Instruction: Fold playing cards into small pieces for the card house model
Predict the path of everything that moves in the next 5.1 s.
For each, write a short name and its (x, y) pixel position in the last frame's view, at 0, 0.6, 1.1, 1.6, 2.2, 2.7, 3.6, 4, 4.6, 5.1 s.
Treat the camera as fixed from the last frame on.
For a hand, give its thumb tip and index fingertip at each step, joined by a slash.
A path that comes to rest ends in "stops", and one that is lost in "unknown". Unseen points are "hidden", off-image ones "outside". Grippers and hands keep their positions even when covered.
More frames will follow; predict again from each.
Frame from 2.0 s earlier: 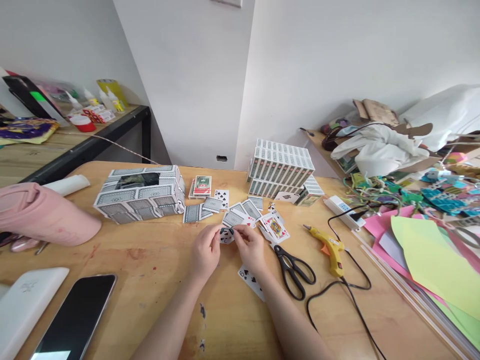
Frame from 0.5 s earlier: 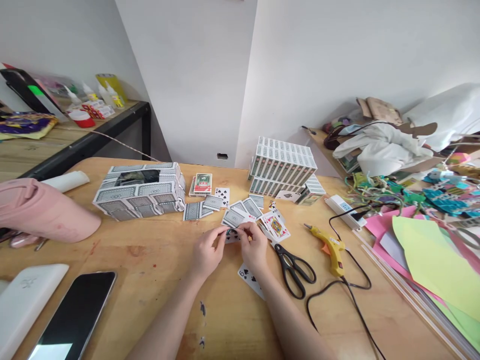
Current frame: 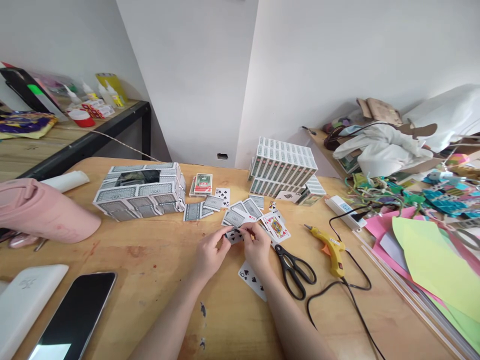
folded spades playing card with grey patterned back: (233, 236) (232, 233) (228, 235) (230, 238) (243, 226) (235, 228) (233, 237) stops
left hand: (225, 238)/(232, 228) (223, 233)/(226, 222) (220, 229)/(222, 223) (225, 231)/(234, 234) (223, 231)/(220, 230) (228, 238)/(227, 235) (234, 247)/(230, 246) stops
right hand: (244, 230)/(241, 232) (239, 229)/(237, 224) (238, 230)/(233, 231) (241, 230)/(235, 229) (255, 222)/(254, 220) (243, 225)/(241, 228) (238, 231)/(234, 223) (237, 232)/(232, 224) (239, 231)/(228, 225) (234, 232)/(226, 224)

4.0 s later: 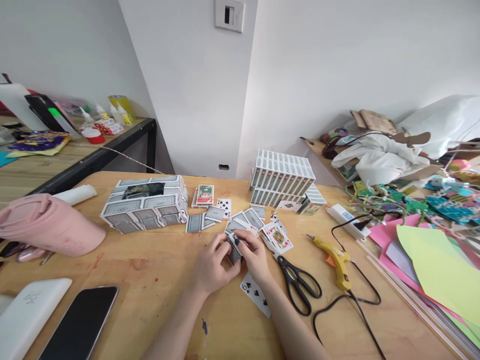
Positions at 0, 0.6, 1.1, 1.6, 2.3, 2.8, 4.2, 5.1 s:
folded spades playing card with grey patterned back: (234, 248) (234, 248) (233, 247) (232, 247) (246, 240) (239, 243) (231, 240) (231, 239)
left hand: (236, 259)/(232, 257) (234, 258)/(231, 258) (233, 258)/(231, 256) (233, 258)/(233, 248) (235, 259)/(233, 259) (230, 245)/(233, 248) (225, 248)/(227, 228) (225, 247)/(227, 228)
right hand: (239, 242)/(233, 234) (241, 241)/(230, 236) (236, 243)/(228, 234) (233, 246)/(228, 236) (239, 243)/(241, 227) (231, 254)/(240, 222) (238, 239)/(231, 245) (237, 241)/(227, 243)

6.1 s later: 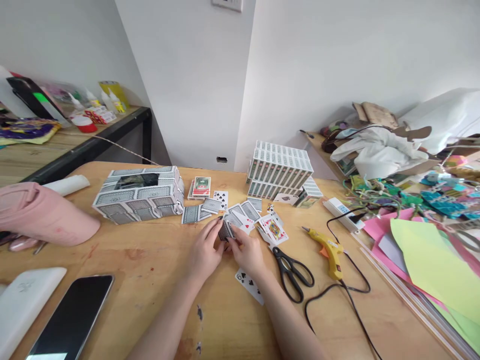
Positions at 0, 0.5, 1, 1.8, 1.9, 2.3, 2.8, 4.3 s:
folded spades playing card with grey patterned back: (227, 231) (222, 234) (224, 241) (226, 244) (226, 246) (224, 240) (224, 239) (217, 226)
left hand: (219, 239)/(223, 220) (210, 228)/(215, 223) (226, 237)/(225, 240) (219, 235)/(221, 244) (219, 233)/(220, 245) (216, 229)/(218, 241) (224, 236)/(224, 236) (213, 230)/(213, 234)
right hand: (231, 240)/(227, 227) (227, 237)/(228, 235) (235, 230)/(232, 247) (233, 231)/(234, 253) (234, 230)/(232, 253) (234, 231)/(228, 246) (233, 235)/(231, 231) (244, 226)/(239, 229)

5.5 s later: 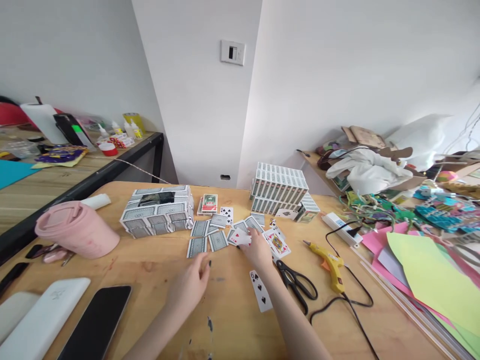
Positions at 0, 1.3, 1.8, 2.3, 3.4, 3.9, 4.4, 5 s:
four of clubs playing card: (235, 238) (225, 250) (227, 264) (231, 260) (234, 254) (232, 259) stops
two of hearts playing card: (243, 237) (245, 255) (241, 260) (245, 248) (221, 253) (218, 259) stops
left hand: (206, 266)/(207, 258) (218, 259)/(224, 261) (217, 262)/(216, 276) (229, 262)/(231, 251) (232, 262)/(231, 255) (226, 258)/(226, 254) stops
right hand: (243, 245)/(247, 230) (248, 250)/(243, 253) (243, 254)/(237, 258) (243, 255)/(238, 255) (244, 255)/(242, 257) (240, 257)/(236, 259) stops

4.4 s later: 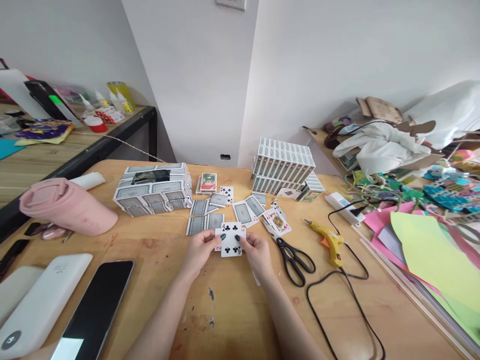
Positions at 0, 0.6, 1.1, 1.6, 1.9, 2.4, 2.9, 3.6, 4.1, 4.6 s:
two of hearts playing card: (218, 240) (218, 240) (218, 241) (218, 241) (218, 241) (218, 241) (218, 241) (220, 242) (245, 234) (243, 236)

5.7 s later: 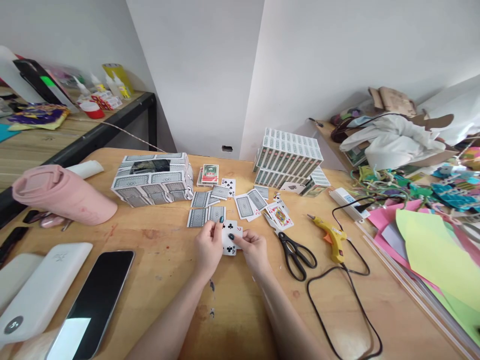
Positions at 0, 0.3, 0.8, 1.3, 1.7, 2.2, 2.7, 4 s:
four of clubs playing card: (230, 238) (235, 232) (236, 230) (235, 229) (233, 235) (233, 234) (234, 234) (234, 230)
two of hearts playing card: (240, 232) (247, 227) (249, 228) (248, 228) hidden hidden hidden hidden
left hand: (220, 223)/(219, 236) (215, 219)/(225, 228) (231, 229)/(228, 230) (227, 229)/(228, 231) (225, 237)/(232, 238) (223, 237)/(230, 237) (227, 238)/(234, 238) (233, 236)/(231, 224)
right hand: (232, 236)/(237, 242) (241, 231)/(244, 236) (243, 230)/(247, 235) (241, 231)/(243, 236) (242, 237)/(234, 227) (241, 241)/(229, 233) (245, 239)/(237, 231) (251, 229)/(249, 229)

